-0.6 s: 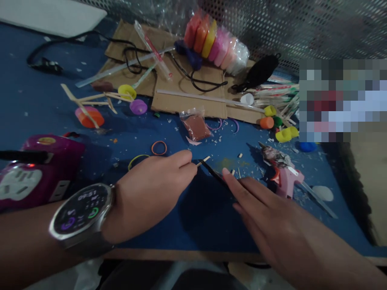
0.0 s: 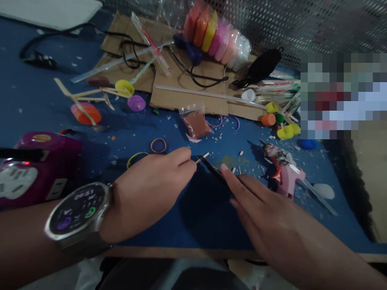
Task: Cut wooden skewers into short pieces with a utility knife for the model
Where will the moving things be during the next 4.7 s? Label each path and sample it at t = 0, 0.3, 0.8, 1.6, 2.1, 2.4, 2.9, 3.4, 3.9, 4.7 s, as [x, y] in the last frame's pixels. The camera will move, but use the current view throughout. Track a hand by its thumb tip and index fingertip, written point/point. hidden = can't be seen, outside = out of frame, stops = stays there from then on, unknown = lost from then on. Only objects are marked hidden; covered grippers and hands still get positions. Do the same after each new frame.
red and black utility knife: [219, 176] [216, 172] [213, 170] [212, 167] [210, 166] [212, 169] [215, 173] [210, 168] [207, 165] [236, 180]
left hand: [178, 170]/[186, 183] [177, 174]/[183, 180] [198, 215]/[200, 175] [202, 254]/[196, 175] [200, 243]/[195, 175] [199, 239]/[195, 174] [200, 242]/[196, 175] [200, 241]/[196, 175] [199, 238]/[195, 175] [197, 240]/[197, 176]
right hand: [249, 203]/[219, 169] [242, 199]/[216, 166] [238, 198]/[215, 165] [236, 195]/[213, 160] [224, 189]/[209, 159] [227, 193]/[213, 162] [229, 194]/[213, 164] [227, 193]/[214, 162] [228, 194]/[214, 163] [240, 193]/[226, 159]

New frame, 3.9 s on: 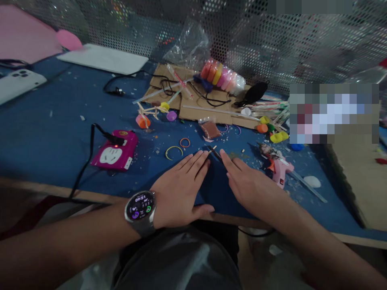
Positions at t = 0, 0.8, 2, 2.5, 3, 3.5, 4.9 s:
wooden skewer: [211, 151] [213, 154] [219, 159] [229, 159] [228, 160] [234, 168] [237, 171]
red and black utility knife: [218, 158] [240, 165] [246, 135] [233, 155] stops
left hand: [214, 209]/[210, 164] [213, 209]/[212, 163] [211, 162]/[208, 166] [223, 156]/[217, 162] [229, 159]/[219, 163] [218, 164]/[215, 174] [218, 164]/[221, 176]
right hand: [235, 178]/[223, 155] [243, 173]/[232, 150] [245, 143]/[243, 118] [230, 161]/[223, 154] [243, 161]/[240, 172] [242, 169]/[244, 184] [246, 172]/[244, 185]

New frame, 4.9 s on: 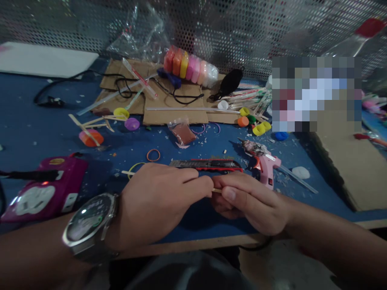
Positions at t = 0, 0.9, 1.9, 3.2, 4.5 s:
wooden skewer: [215, 190] [216, 191] [180, 155] [182, 143] [174, 151]
red and black utility knife: [209, 165] [209, 165] [206, 165] [219, 157] [221, 158]
left hand: [192, 183]/[198, 197] [196, 183]/[201, 201] [191, 147]/[187, 158] [184, 150]/[188, 120] [184, 150]/[188, 128]
right hand: [222, 197]/[225, 211] [222, 191]/[226, 212] [207, 171]/[201, 163] [223, 157]/[209, 149] [230, 158]/[210, 151]

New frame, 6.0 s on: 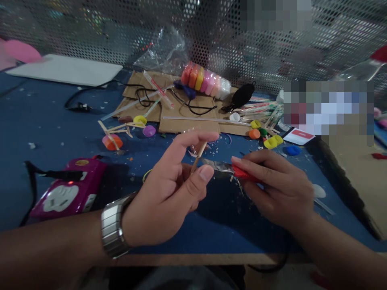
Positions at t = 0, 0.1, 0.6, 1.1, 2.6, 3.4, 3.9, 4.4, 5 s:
wooden skewer: [196, 164] [196, 163] [202, 163] [204, 170] [202, 167] [194, 166] [193, 165] [192, 165] [195, 163]
left hand: [213, 165]/[216, 141] [214, 166]/[218, 140] [218, 169]/[224, 146] [219, 177]/[230, 148] [215, 174]/[218, 152] [215, 166]/[216, 143] [214, 167]/[217, 139] [218, 167]/[218, 133] [215, 166]/[219, 129]

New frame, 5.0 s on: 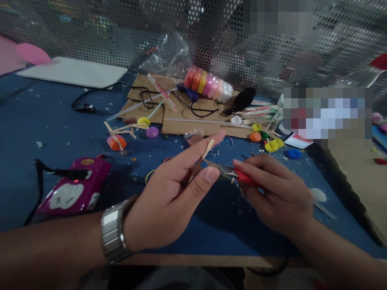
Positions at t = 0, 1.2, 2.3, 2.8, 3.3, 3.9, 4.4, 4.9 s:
wooden skewer: [198, 164] [188, 185] [215, 169] [210, 165] [206, 170] [204, 172] stops
red and black utility knife: [241, 176] [248, 164] [243, 158] [245, 156] [232, 170] [233, 185] [234, 191] [233, 193]
left hand: [217, 167]/[221, 132] [203, 164]/[205, 141] [209, 174]/[212, 176] [200, 173]/[201, 176] [188, 181]/[192, 186] [191, 182]/[192, 189] [186, 190]/[190, 192] [183, 191]/[189, 195]
right hand: [245, 176]/[227, 164] [240, 165]/[230, 152] [238, 168]/[239, 138] [243, 168]/[237, 149] [238, 178]/[221, 151] [238, 196]/[212, 164] [237, 198]/[210, 170] [235, 200]/[209, 171]

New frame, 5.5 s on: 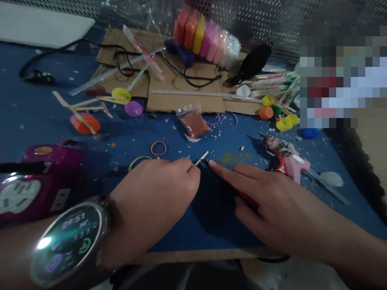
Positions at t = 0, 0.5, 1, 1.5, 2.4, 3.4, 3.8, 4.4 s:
red and black utility knife: [241, 193] [235, 192] [222, 180] [200, 159] stops
left hand: [178, 183]/[183, 189] [177, 180]/[181, 187] [177, 192]/[188, 173] [214, 249]/[193, 183] [210, 242]/[192, 186] [210, 242]/[195, 186] [207, 241]/[192, 185] [209, 242]/[193, 183]
right hand: [239, 196]/[207, 165] [232, 191]/[202, 161] [232, 186]/[201, 156] [234, 189]/[204, 159] [227, 188]/[199, 158] [229, 194]/[202, 161] [227, 189]/[200, 159] [228, 190]/[201, 161]

